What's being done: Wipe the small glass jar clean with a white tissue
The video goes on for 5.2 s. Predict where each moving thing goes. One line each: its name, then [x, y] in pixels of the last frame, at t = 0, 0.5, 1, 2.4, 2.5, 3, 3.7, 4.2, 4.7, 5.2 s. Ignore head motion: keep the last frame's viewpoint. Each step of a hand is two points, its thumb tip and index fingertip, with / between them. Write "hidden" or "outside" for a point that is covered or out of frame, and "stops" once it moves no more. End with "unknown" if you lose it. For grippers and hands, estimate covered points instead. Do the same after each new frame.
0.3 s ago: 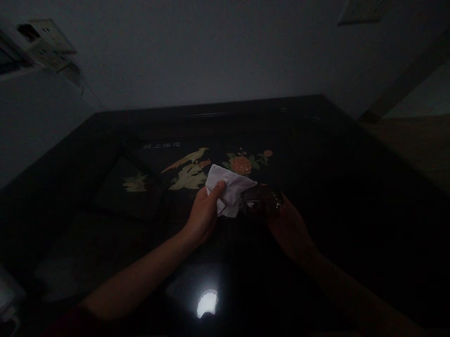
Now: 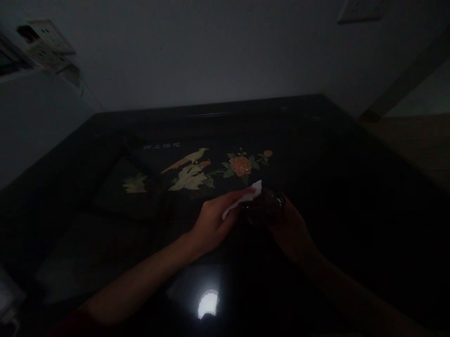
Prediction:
small glass jar: [265, 206] [279, 202] hidden [273, 203] [274, 203] [271, 203] [267, 203] [270, 208] stops
white tissue: [243, 198] [259, 206] [263, 209] [258, 214] [260, 215] [265, 222] [266, 233] [257, 216] [266, 229] [259, 222]
left hand: [240, 207]/[254, 192] [251, 232]/[274, 207] [260, 240]/[279, 212] [252, 239]/[274, 216] [255, 244]/[275, 218] [257, 252]/[280, 220] [257, 239]/[277, 222] [247, 226]/[262, 208] [257, 236]/[276, 216] [250, 232]/[265, 215]
right hand: [278, 201]/[268, 192] [291, 188]/[269, 188] [278, 195]/[255, 203] [276, 192]/[265, 199] [276, 191]/[265, 198] [270, 198]/[251, 204] [274, 193]/[259, 200] [277, 194]/[261, 198] [275, 195]/[260, 204] [275, 192]/[262, 199]

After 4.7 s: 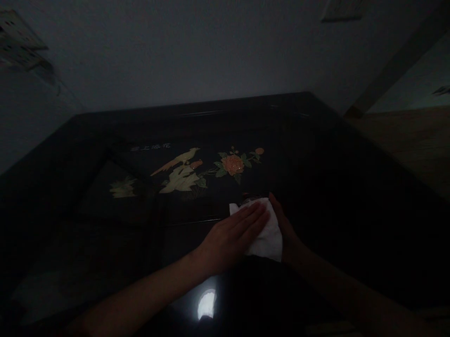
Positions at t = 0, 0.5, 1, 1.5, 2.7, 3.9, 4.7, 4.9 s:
white tissue: [259, 229] [252, 223] [257, 221] [252, 219] [258, 226] [250, 215] [258, 233] [260, 236]
left hand: [251, 237]/[268, 216] [244, 233]/[258, 215] [249, 233]/[266, 210] [252, 235]/[259, 215] [253, 243]/[265, 212] [244, 229]/[257, 207] [252, 241]/[267, 224] [253, 241]/[269, 225]
right hand: [267, 195]/[253, 204] [267, 191]/[254, 199] [266, 195]/[250, 198] [271, 192]/[260, 195] unknown

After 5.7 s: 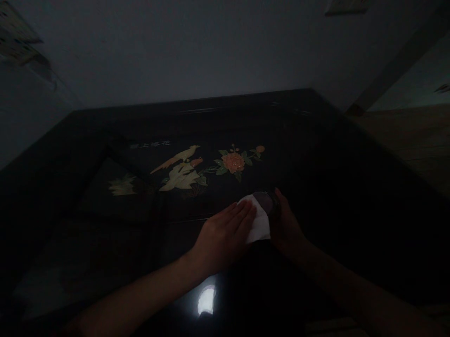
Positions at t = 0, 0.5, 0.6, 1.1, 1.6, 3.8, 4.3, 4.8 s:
white tissue: [252, 220] [256, 221] [254, 217] [257, 220] [256, 222] [261, 232] [255, 215] [261, 229]
left hand: [252, 237]/[256, 213] [254, 234]/[267, 210] [251, 232]/[263, 208] [252, 238]/[268, 213] [255, 239]/[264, 213] [257, 243]/[273, 222] [254, 234]/[266, 206] [257, 241]/[274, 218]

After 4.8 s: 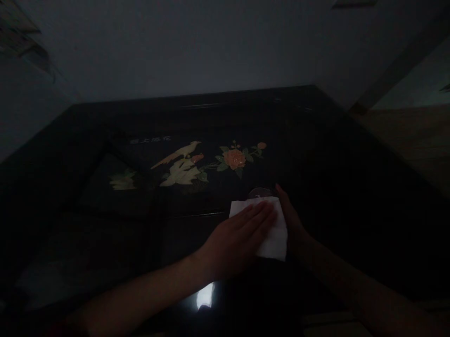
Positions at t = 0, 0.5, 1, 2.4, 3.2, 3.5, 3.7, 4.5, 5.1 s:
small glass jar: [262, 194] [271, 193] [271, 206] [268, 192] [273, 204] hidden hidden hidden [269, 201]
white tissue: [262, 227] [256, 219] [252, 207] [260, 229] [251, 211] [258, 218] [258, 215] [258, 213] [244, 201]
left hand: [258, 240]/[276, 217] [250, 233]/[265, 208] [242, 221]/[257, 197] [252, 240]/[273, 217] [242, 228]/[261, 198] [256, 236]/[276, 207] [254, 232]/[272, 205] [253, 232]/[273, 204] [245, 209]/[257, 199]
right hand: [270, 186]/[262, 198] [281, 180]/[265, 184] [278, 190]/[264, 193] [278, 178]/[262, 186] [274, 190]/[259, 194] [272, 193]/[260, 194] [273, 192]/[260, 192] [272, 193]/[260, 193] [282, 182]/[266, 188]

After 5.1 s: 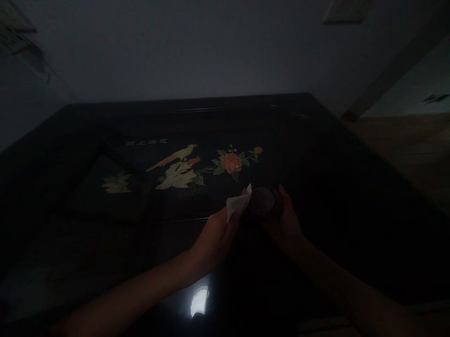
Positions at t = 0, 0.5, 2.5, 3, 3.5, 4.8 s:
small glass jar: [263, 203] [267, 199] [261, 210] [270, 179] [278, 153] [269, 160]
white tissue: [238, 203] [248, 215] [245, 208] [236, 209] [231, 203] [233, 205]
left hand: [240, 210]/[251, 201] [241, 231]/[258, 206] [245, 226]/[253, 194] [225, 202]/[239, 203] [226, 194]/[228, 195] [227, 193]/[227, 188]
right hand: [275, 184]/[260, 191] [279, 184]/[264, 188] [266, 196]/[245, 198] unknown

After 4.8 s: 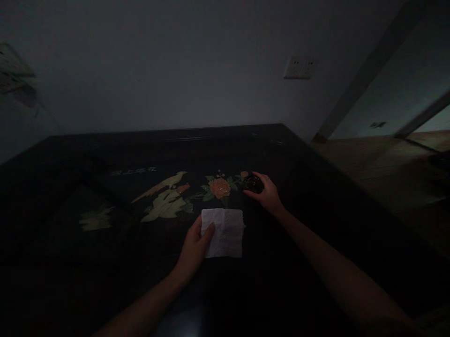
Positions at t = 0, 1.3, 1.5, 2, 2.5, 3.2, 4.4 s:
white tissue: [223, 233] [223, 231] [223, 231] [222, 230] [245, 246] [269, 222] [264, 219]
left hand: [216, 222]/[216, 215] [213, 221]/[214, 209] [213, 221]/[212, 205] [210, 223]/[203, 200] [236, 239]/[222, 208] [252, 219]/[259, 210] [264, 238]/[261, 213]
right hand: [245, 191]/[251, 173] [245, 192]/[250, 174] [245, 193]/[251, 174] [259, 184]/[257, 181] [250, 227]/[252, 225] [275, 213]/[269, 205] [267, 220]/[266, 201]

